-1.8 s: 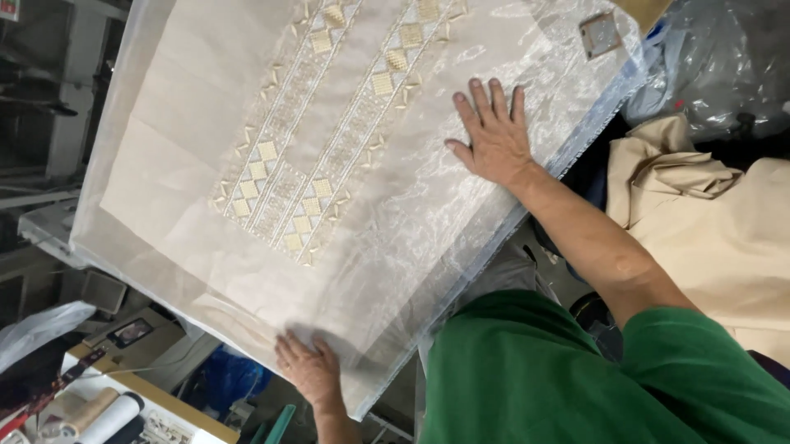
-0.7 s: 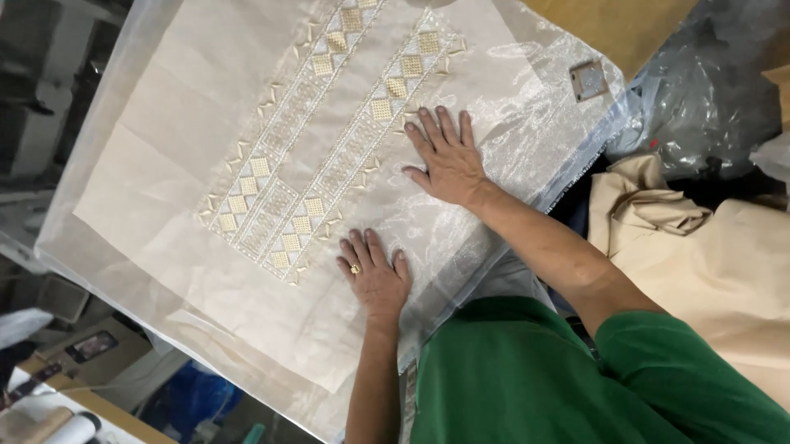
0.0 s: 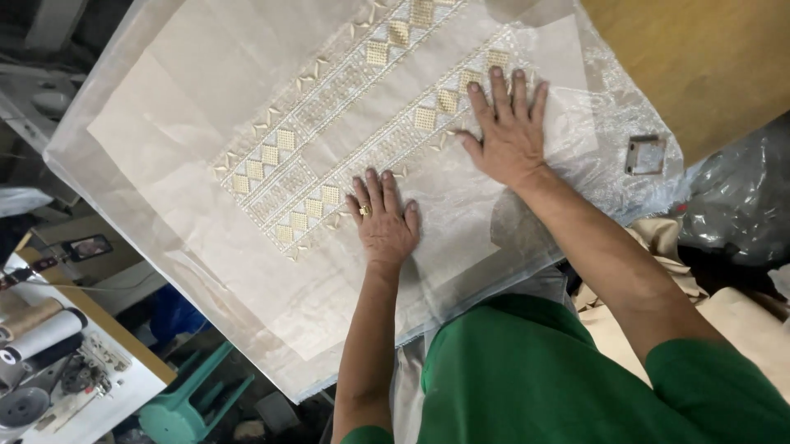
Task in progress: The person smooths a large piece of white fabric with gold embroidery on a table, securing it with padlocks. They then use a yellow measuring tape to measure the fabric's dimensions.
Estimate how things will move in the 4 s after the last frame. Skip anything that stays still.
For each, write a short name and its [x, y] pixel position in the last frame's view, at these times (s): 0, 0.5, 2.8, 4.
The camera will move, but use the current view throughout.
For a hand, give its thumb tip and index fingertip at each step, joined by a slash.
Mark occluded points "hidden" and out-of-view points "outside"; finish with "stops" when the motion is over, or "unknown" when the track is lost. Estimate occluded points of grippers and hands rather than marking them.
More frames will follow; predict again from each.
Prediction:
left hand: [413, 201]/[386, 171] [347, 247]/[314, 230] [404, 223]/[374, 198] [399, 236]/[368, 212]
right hand: [455, 132]/[471, 81] [463, 132]/[481, 82] outside [414, 182]/[430, 156]

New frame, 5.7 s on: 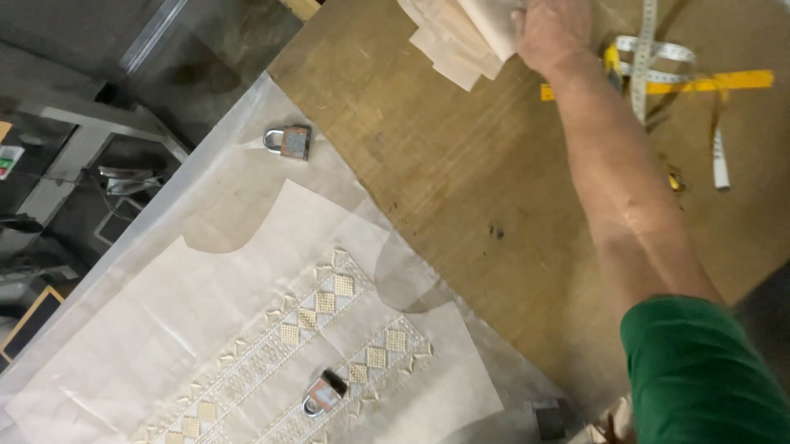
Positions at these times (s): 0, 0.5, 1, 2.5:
white fabric with gold embroidery: [253, 370] [253, 370] [253, 370] [247, 411]
dark rusty padlock: hidden hidden [417, 253] outside

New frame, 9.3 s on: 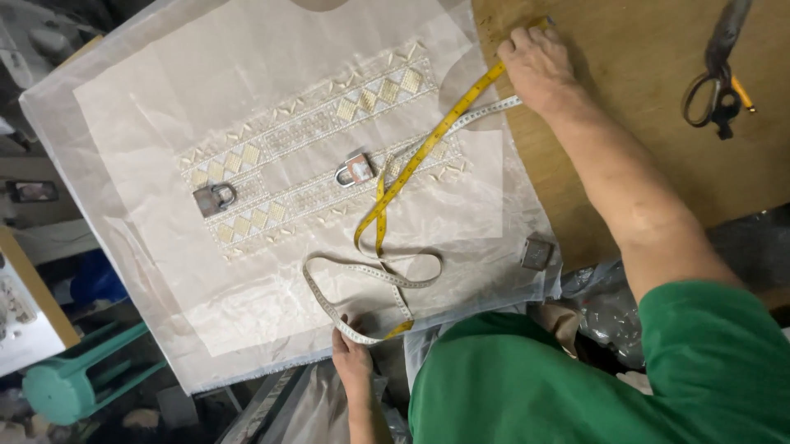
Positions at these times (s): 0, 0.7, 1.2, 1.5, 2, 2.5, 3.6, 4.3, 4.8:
yellow and white measuring tape: [377, 234] [377, 218] [381, 209] [389, 203] [390, 341] [363, 354] [412, 362] [428, 260] [428, 256]
left hand: [342, 327]/[344, 316] [372, 230]/[353, 216] [387, 217]/[371, 218] [386, 216]/[382, 219] [347, 374]/[347, 369] outside [407, 393]/[414, 379] [439, 309]/[450, 312] [444, 307]/[454, 311]
right hand: [524, 66]/[509, 50] [557, 66]/[537, 44] [567, 70]/[549, 36] [574, 53]/[561, 56] [443, 262]/[428, 261] [326, 420]/[313, 415] [419, 351]/[411, 339] [436, 230]/[418, 212] [424, 232]/[412, 205]

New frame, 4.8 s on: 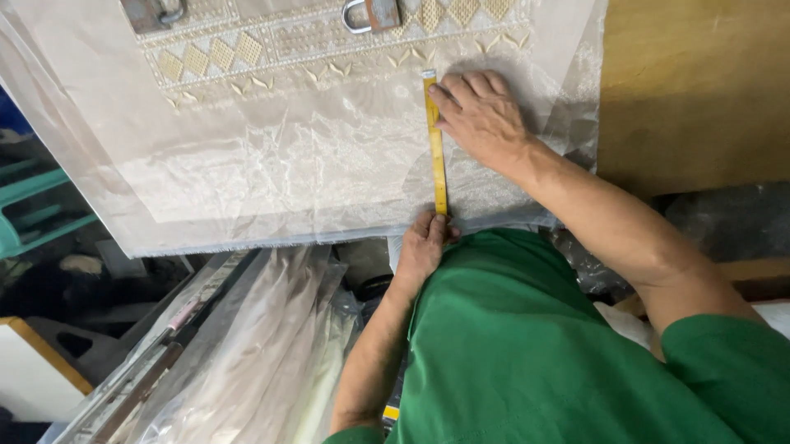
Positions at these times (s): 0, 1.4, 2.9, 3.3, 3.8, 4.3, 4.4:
yellow and white measuring tape: [437, 154] [439, 150] [428, 111] outside outside outside outside
left hand: [442, 216]/[451, 223] [445, 213]/[456, 220] [425, 127]/[443, 116] outside outside outside outside
right hand: [439, 123]/[434, 83] [438, 125]/[435, 82] [444, 97]/[443, 87] [446, 89]/[444, 85] outside outside outside

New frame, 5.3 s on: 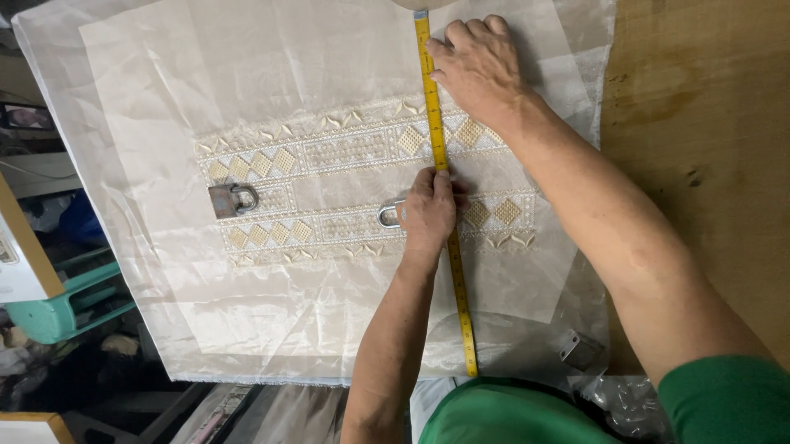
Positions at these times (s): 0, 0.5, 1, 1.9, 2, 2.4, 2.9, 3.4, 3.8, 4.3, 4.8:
orange and silver padlock: [391, 213] [391, 213] [391, 213] [391, 213] [391, 213] [391, 213] [391, 213] [391, 213] [406, 211] stops
square padlock body without shackle: [579, 352] [579, 352] [579, 352] [573, 348] [572, 346] [595, 340] [634, 335] stops
yellow and white measuring tape: [442, 170] [442, 173] [363, 296] [406, 392] [409, 388] [409, 383] [408, 379] [407, 346] [394, 291] stops
left hand: [440, 172]/[452, 180] [443, 174]/[455, 182] [377, 313]/[394, 300] [442, 406]/[454, 394] [446, 403]/[460, 393] [444, 400]/[459, 392] [442, 394]/[459, 388] [403, 319]/[408, 300] [419, 225]/[391, 188] [416, 224]/[390, 199] [419, 227]/[390, 206]
right hand: [435, 79]/[430, 39] [436, 80]/[432, 44] [521, 195]/[530, 188] [549, 352]/[589, 340] [547, 350]/[586, 339] [580, 349]/[605, 337] [526, 351]/[559, 334] [451, 354]/[482, 325] stops

